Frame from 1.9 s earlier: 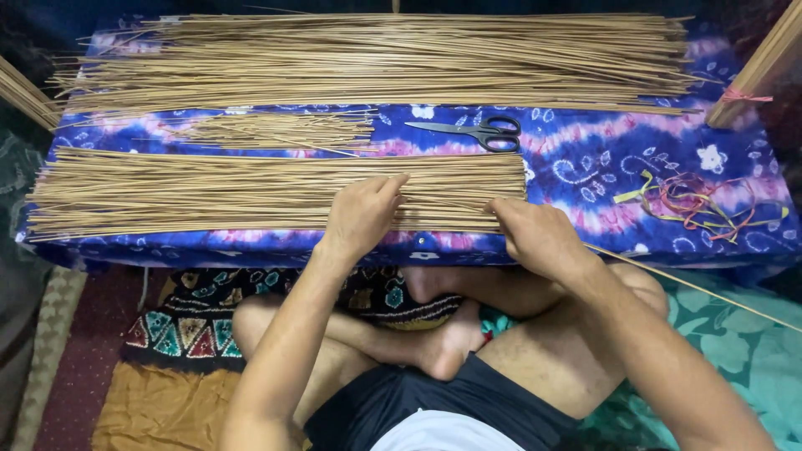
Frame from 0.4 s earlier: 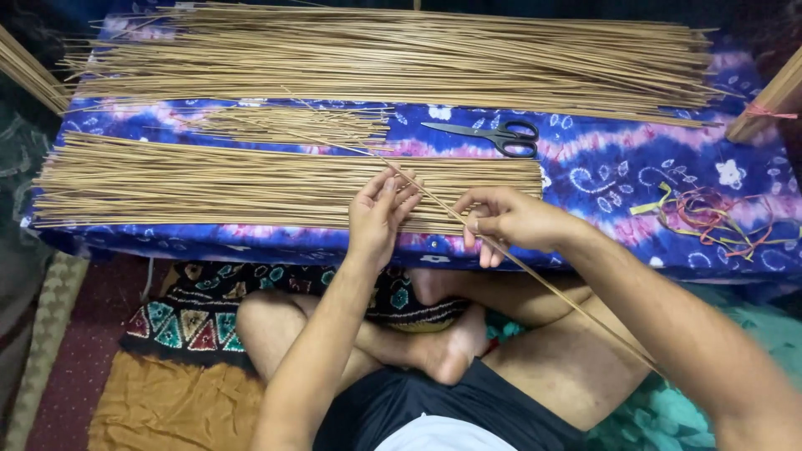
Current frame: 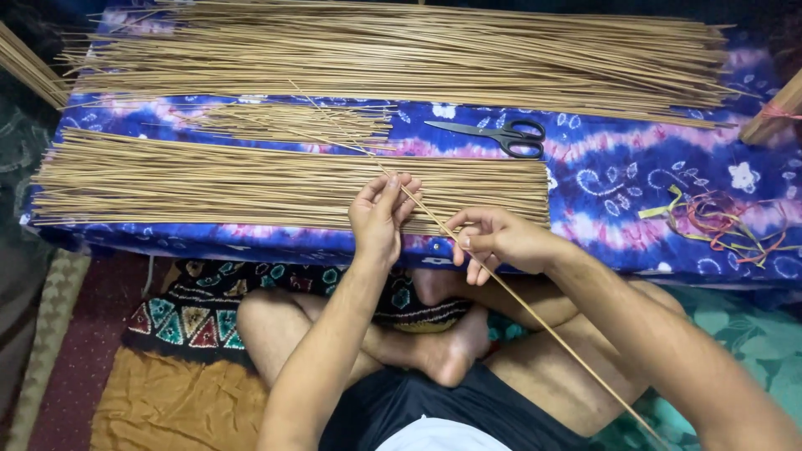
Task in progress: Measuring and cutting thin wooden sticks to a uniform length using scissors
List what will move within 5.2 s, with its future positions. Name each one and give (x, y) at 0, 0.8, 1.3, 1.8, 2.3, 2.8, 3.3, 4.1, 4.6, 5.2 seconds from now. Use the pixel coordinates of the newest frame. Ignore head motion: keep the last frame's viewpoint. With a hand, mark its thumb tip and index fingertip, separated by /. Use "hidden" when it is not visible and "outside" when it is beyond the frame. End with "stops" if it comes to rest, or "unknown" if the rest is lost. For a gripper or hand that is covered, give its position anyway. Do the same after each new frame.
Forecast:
black-handled scissors: (497, 135) (494, 135) (489, 133) (440, 177) (424, 175) (433, 174) (446, 174) (493, 139) stops
long thin wooden stick: (476, 261) (462, 272) (463, 278) (463, 279) (460, 278) (454, 279) (482, 314) (489, 312) (508, 262) (581, 234)
left hand: (392, 180)/(391, 178) (383, 188)/(381, 184) (387, 190)/(384, 186) (392, 193)/(390, 189) (393, 197)/(393, 190) (394, 196)/(396, 191) (403, 198)/(404, 194) (388, 193)/(388, 190) (314, 149)/(309, 148) (340, 161)/(297, 135)
right hand: (464, 241)/(445, 228) (520, 149)/(519, 134) (522, 146)/(524, 128) (449, 203)/(483, 182) (438, 202)/(468, 178) (444, 200)/(473, 173) (453, 202)/(488, 180) (525, 143)/(520, 132) (452, 222)/(445, 232) (475, 203)/(471, 207)

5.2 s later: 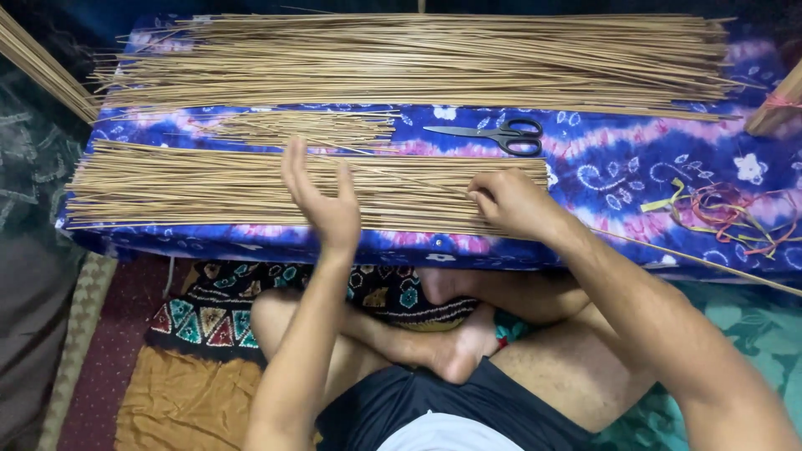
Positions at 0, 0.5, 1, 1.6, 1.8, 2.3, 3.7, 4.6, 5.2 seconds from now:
long thin wooden stick: (583, 227) (540, 220) (459, 206) (387, 199) (362, 199) (322, 183) hidden hidden hidden
left hand: (345, 163)/(304, 139) (432, 201)/(427, 203) (436, 210)/(433, 202) (417, 206)/(411, 202) (434, 203)/(429, 203) (406, 186)/(403, 185) (414, 185)/(403, 158) (406, 181)/(402, 167) (342, 160)/(339, 161)
right hand: (477, 200)/(473, 204) (473, 212)/(470, 216) (479, 207)/(480, 210) (497, 203)/(499, 205) (491, 206)/(489, 208) (559, 196)/(554, 188) (501, 206)/(526, 164) (510, 196)/(526, 168) (509, 195)/(519, 168)

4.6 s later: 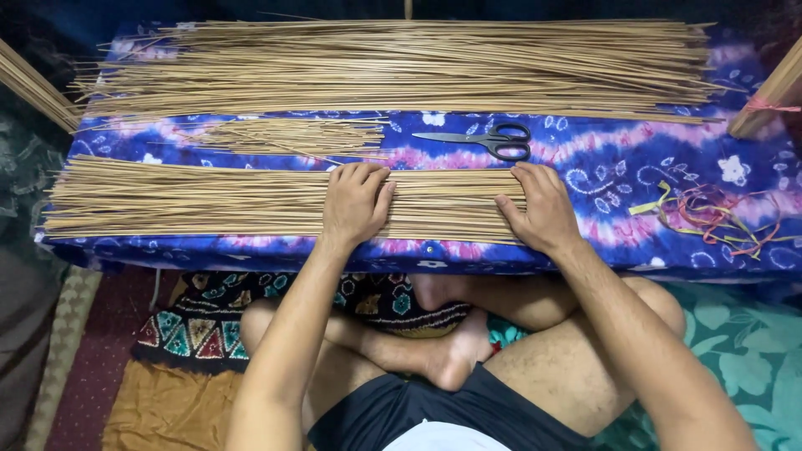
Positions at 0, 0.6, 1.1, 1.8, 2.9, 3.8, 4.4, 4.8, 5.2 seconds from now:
left hand: (393, 185)/(389, 171) (329, 165)/(327, 166) (334, 161)/(337, 156) (422, 205)/(414, 164) (451, 235)/(444, 169) stops
right hand: (497, 198)/(512, 170) (496, 197)/(506, 170) (494, 197)/(506, 169) (496, 194)/(507, 168) (590, 191)/(557, 151) (597, 200)/(561, 156) (569, 193)/(553, 156) (575, 185)/(551, 149) (575, 175)/(552, 142)

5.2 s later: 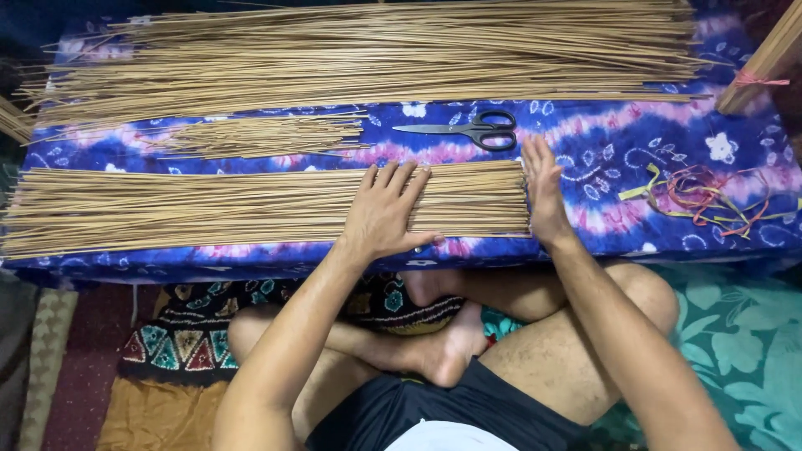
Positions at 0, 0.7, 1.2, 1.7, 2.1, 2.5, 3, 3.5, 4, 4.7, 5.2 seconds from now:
pair of long thin wooden sticks: hidden hidden hidden hidden hidden (401, 99) (324, 189) (257, 201) (258, 199) (260, 201) (257, 213)
left hand: (439, 238)/(428, 168) (441, 239)/(429, 168) (440, 238)/(428, 166) (446, 213)/(430, 156) (428, 180)/(415, 148) (412, 171)/(403, 145) (417, 173)/(419, 163) (364, 188)/(364, 189) (399, 190)/(398, 190) (401, 194)/(395, 192) (394, 191)/(398, 189)
right hand: (565, 168)/(539, 133) (536, 174)/(524, 134) (546, 167)/(540, 124) (457, 119)/(460, 106) (436, 106)/(441, 101) (460, 93)/(462, 91) (461, 176)/(459, 175) (529, 185)/(529, 179) (531, 185)/(526, 181) (533, 184)/(527, 178) (527, 185)/(523, 175)

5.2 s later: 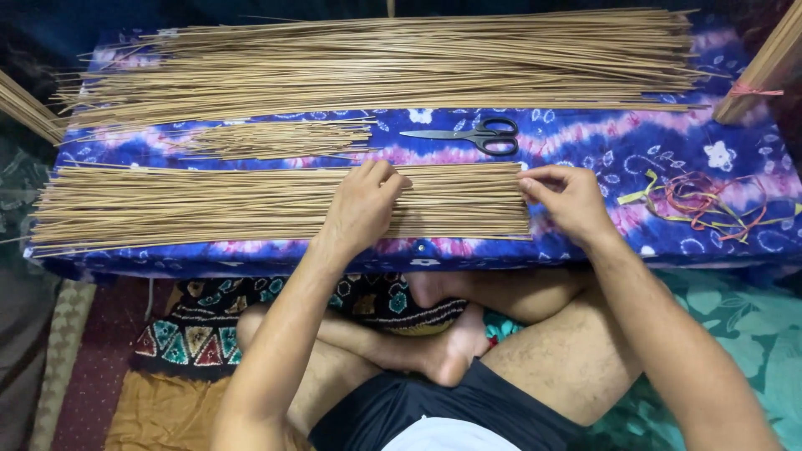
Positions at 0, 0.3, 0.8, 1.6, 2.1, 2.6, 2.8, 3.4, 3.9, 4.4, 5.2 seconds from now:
pair of long thin wooden sticks: (266, 208) (269, 230) (272, 229) (280, 234) (328, 221) (371, 206) (414, 209) (497, 214) (536, 220) (556, 237) (579, 250)
left hand: (396, 189)/(400, 187) (405, 195)/(412, 195) (403, 199)/(407, 202) (426, 215)/(425, 218) (427, 207)/(424, 211) (398, 201)/(396, 204) (429, 206)/(424, 212) (418, 207)/(413, 209) (403, 206)/(398, 207) (418, 210)/(412, 212) (422, 208)/(417, 212)
right hand: (526, 185)/(521, 175) (541, 168)/(542, 157) (529, 189)/(546, 157) (472, 215)/(464, 212) (461, 213)/(462, 212) (485, 206)/(484, 204) (458, 221)/(456, 220) (462, 221)/(465, 219) (495, 219)/(493, 220) (480, 227)/(475, 226) (486, 229)/(474, 221)

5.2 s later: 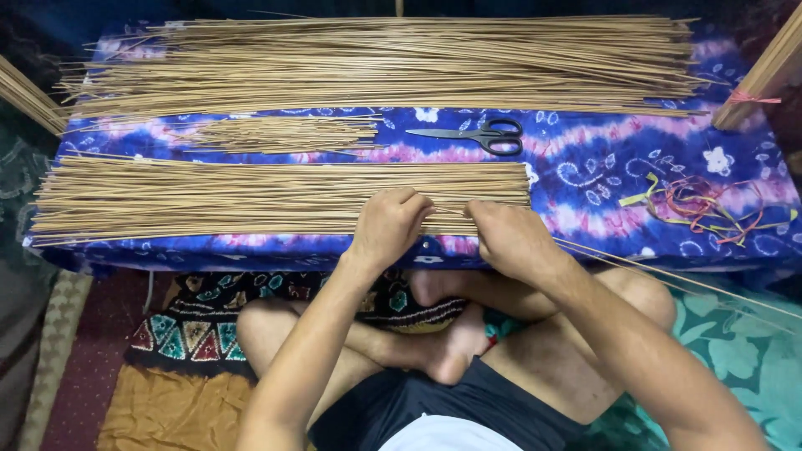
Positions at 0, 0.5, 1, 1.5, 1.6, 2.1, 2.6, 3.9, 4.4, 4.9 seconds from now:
black-handled scissors: (476, 135) (476, 135) (476, 135) (476, 135) (476, 135) (476, 135) (474, 133) (434, 187) (434, 187) (465, 135)
pair of long thin wooden sticks: (583, 251) (601, 274) (544, 273) (513, 305) (506, 302) (486, 294) (485, 298) (486, 306) (483, 307) (490, 316)
left hand: (428, 206)/(423, 210) (401, 199)/(400, 201) (414, 198)/(417, 182) (398, 181)/(393, 176) (390, 179)/(385, 173) (400, 200)/(395, 194) stops
right hand: (490, 229)/(478, 221) (485, 229)/(470, 226) (469, 218)/(449, 218) (444, 223)/(429, 217) (453, 204)/(447, 194) (503, 142)/(500, 127) (503, 143)/(508, 125) (444, 215)/(476, 192) (448, 213)/(474, 190) (486, 154)/(494, 141)

